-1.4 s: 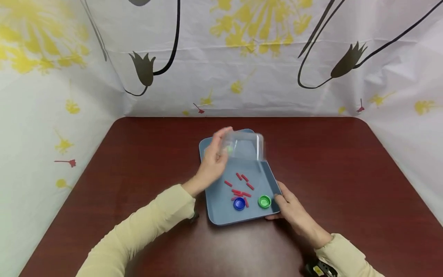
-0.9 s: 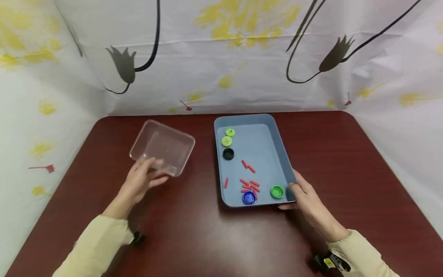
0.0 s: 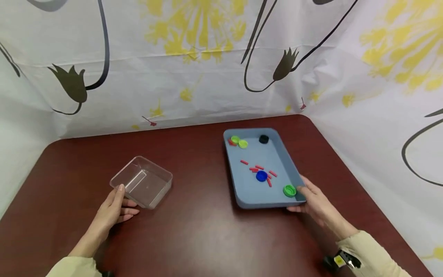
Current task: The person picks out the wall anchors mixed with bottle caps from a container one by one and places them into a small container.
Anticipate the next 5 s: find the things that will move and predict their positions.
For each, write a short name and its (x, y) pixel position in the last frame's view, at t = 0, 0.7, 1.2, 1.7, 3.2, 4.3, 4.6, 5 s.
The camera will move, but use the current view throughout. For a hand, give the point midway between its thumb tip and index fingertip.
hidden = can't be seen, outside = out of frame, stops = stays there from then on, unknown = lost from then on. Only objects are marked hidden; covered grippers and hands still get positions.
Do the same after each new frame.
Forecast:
blue plastic tray: (263, 168) (269, 153) (272, 148) (266, 146) (269, 148) (266, 149) (258, 154) (261, 152)
right hand: (296, 176) (307, 163) (306, 161) (300, 160) (303, 162) (300, 160) stops

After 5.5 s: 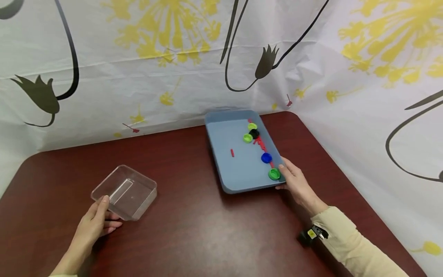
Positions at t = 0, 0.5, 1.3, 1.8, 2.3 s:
blue plastic tray: (244, 150) (240, 171) (242, 162) (248, 151) hidden
right hand: (283, 159) (281, 172) (283, 168) (285, 158) unknown

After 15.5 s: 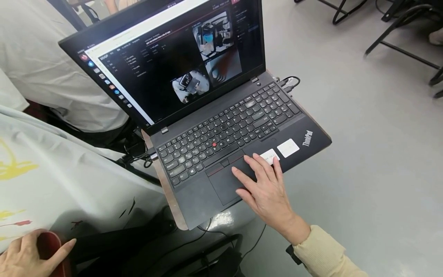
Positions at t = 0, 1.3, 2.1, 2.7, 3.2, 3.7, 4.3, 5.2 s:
right hand: (239, 179) (243, 189) (242, 188) (243, 186) (241, 190) (241, 189) (242, 185) (242, 184)

